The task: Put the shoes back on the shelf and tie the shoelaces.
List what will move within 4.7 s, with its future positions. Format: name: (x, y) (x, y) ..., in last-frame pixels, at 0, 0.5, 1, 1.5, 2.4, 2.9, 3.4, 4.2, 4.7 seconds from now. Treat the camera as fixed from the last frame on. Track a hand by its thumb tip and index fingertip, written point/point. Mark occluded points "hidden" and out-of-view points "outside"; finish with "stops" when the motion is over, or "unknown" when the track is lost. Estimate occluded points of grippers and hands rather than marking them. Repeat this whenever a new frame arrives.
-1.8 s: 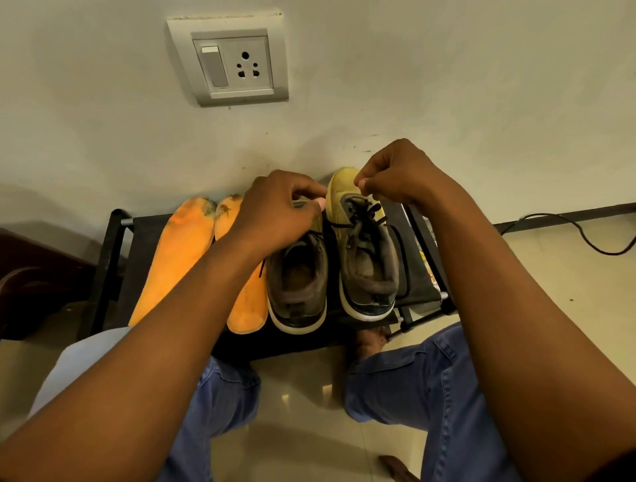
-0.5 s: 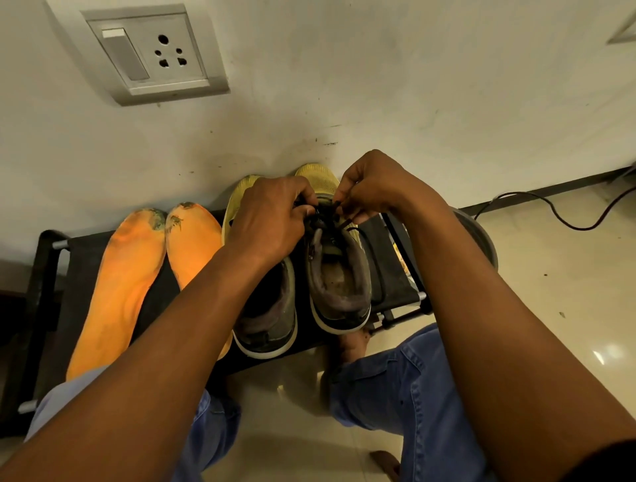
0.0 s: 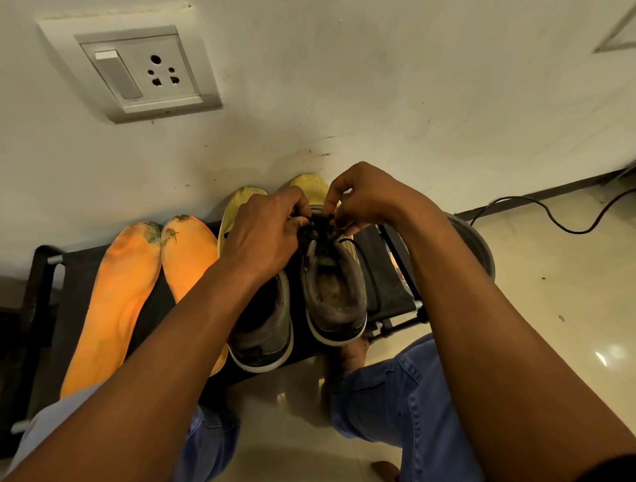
left hand: (304, 219)/(307, 215) (306, 222)/(311, 218) (307, 225)/(304, 214) (312, 231)/(317, 222) (307, 227)/(308, 216) (311, 220)/(312, 214) (310, 230)/(310, 218) (304, 225)/(301, 212) (322, 261)/(308, 235)
right hand: (340, 226)/(331, 218) (343, 227)/(340, 220) (340, 221)/(335, 213) (345, 235)/(335, 226) (341, 232)/(335, 226) (341, 226)/(335, 222) (335, 221)/(329, 218) (341, 229)/(337, 220) (337, 262)/(332, 236)

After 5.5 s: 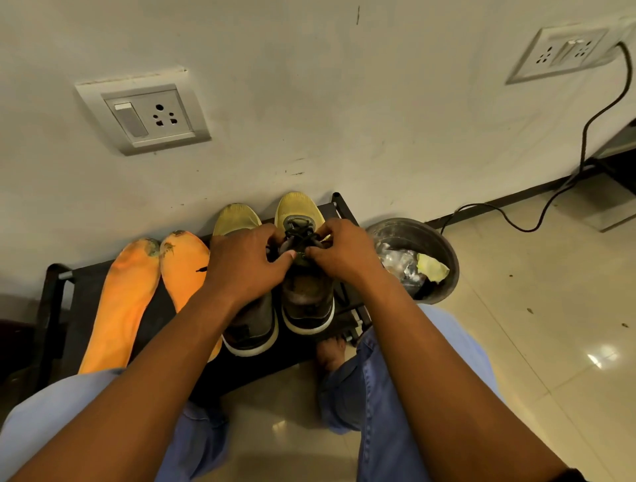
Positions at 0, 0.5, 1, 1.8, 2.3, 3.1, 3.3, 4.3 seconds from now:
left hand: (294, 249)/(283, 245) (284, 239)/(288, 234) (288, 234)/(290, 236) (288, 230)/(287, 230) (281, 230)/(283, 226) (285, 236)/(276, 242) (279, 232)/(269, 238) (285, 224)/(279, 229)
right hand: (307, 250)/(316, 240) (316, 240)/(316, 238) (322, 237)/(319, 235) (314, 223)/(310, 220) (315, 237)/(313, 234) (320, 240)/(321, 240) (323, 233)/(320, 236) (312, 218)/(320, 234)

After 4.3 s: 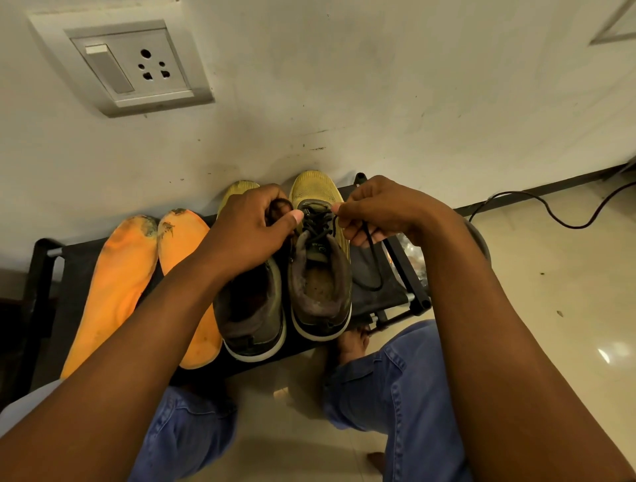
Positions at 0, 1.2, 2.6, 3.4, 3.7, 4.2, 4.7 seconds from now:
black shoelace: (317, 221) (320, 226) (342, 233) (326, 231) (322, 230) (330, 230) (333, 228)
grey and yellow sneaker: (319, 257) (325, 267) (339, 268) (332, 274) stops
left hand: (300, 211)/(293, 217) (307, 242)/(289, 198) (326, 244)/(328, 234) (322, 235)/(330, 227) (327, 243)/(317, 231) (312, 237)/(317, 229) (320, 231)/(317, 226)
right hand: (333, 205)/(341, 225) (334, 244)/(347, 238) (354, 253)/(360, 221) (338, 234)/(338, 227) (344, 235)/(340, 232) (339, 229)/(340, 215) (353, 236)/(351, 217)

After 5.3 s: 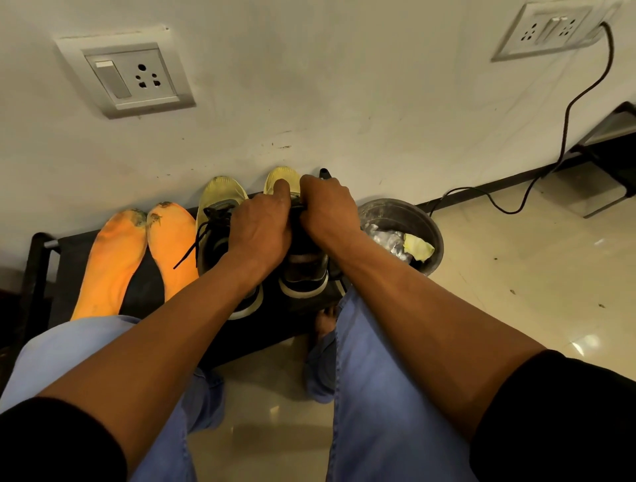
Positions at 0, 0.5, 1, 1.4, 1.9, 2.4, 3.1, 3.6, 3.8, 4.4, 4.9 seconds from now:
black shoelace: (296, 206) (294, 206) (295, 206) (294, 202) (285, 185) (289, 183) (285, 180) (289, 187) (287, 186) (284, 188) (289, 184)
left hand: (285, 208)/(280, 196) (264, 218)/(274, 196) (267, 216)/(278, 217) (268, 193)/(280, 171) (267, 146)/(286, 135) (268, 173)/(282, 158) (281, 172)/(276, 156) (284, 179)/(282, 174) (280, 176)/(278, 176) (272, 179)/(275, 177) (271, 184)/(272, 185)
right hand: (312, 205)/(310, 199) (332, 219)/(326, 211) (322, 212)/(317, 209) (311, 181)/(306, 170) (278, 170)/(277, 172) (283, 160)/(279, 172) (286, 166)/(288, 162) (297, 182)/(287, 170) (290, 185)/(285, 177) (293, 194)/(280, 178) (313, 132)/(310, 156)

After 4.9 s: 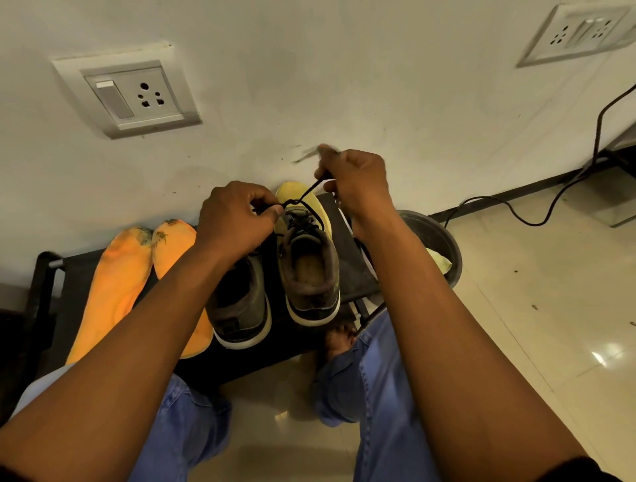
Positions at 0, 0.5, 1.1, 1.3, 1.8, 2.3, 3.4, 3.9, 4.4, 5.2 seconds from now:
black shoelace: (298, 204) (301, 208) (301, 210) (305, 221) (303, 226) (302, 225) (299, 210) stops
left hand: (280, 203)/(281, 204) (282, 205)/(282, 205) (280, 210)/(280, 211) (268, 226)/(270, 228) (281, 229)/(296, 214) (274, 222)/(279, 217) (290, 193)/(290, 192) (298, 202)/(290, 190) (295, 210)/(289, 182) (299, 209)/(292, 179)
right hand: (324, 149)/(321, 174) (325, 196)/(331, 179) (341, 206)/(339, 207) (369, 199)/(375, 200) (334, 230)/(325, 228) (327, 227)/(340, 223) (304, 194)/(304, 196) (304, 199)/(306, 194) (309, 208)/(303, 189) (303, 209)/(310, 203)

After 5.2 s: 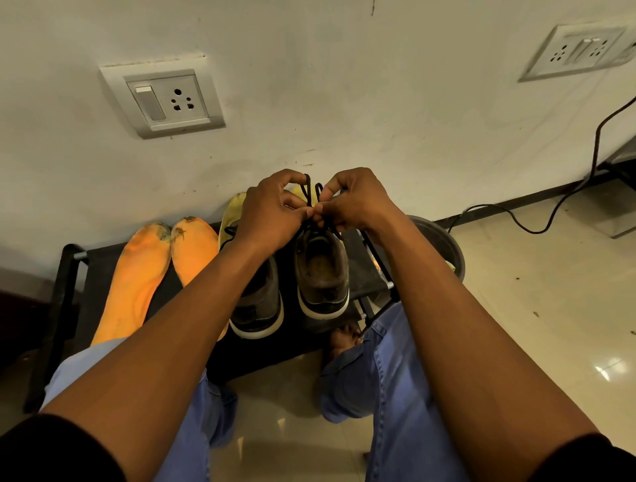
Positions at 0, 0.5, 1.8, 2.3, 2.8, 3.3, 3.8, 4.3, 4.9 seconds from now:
black shoelace: (314, 207) (316, 211) (314, 211) (319, 211) (316, 214) (312, 209) (312, 212) (318, 225) (314, 227)
left hand: (314, 208)/(308, 180) (304, 214)/(313, 160) (309, 194)/(307, 200) (313, 208)/(312, 200) (320, 215)/(310, 213) (305, 196)/(305, 217) (308, 197)/(305, 202) (293, 220)/(287, 226) (289, 214)/(279, 223)
right hand: (318, 208)/(324, 203) (308, 205)/(319, 214) (312, 205)/(322, 203) (318, 204)/(314, 198) (315, 208)/(316, 204) (316, 213)/(318, 207) (320, 216)/(326, 213) (347, 225)/(351, 233) (336, 231)/(343, 232)

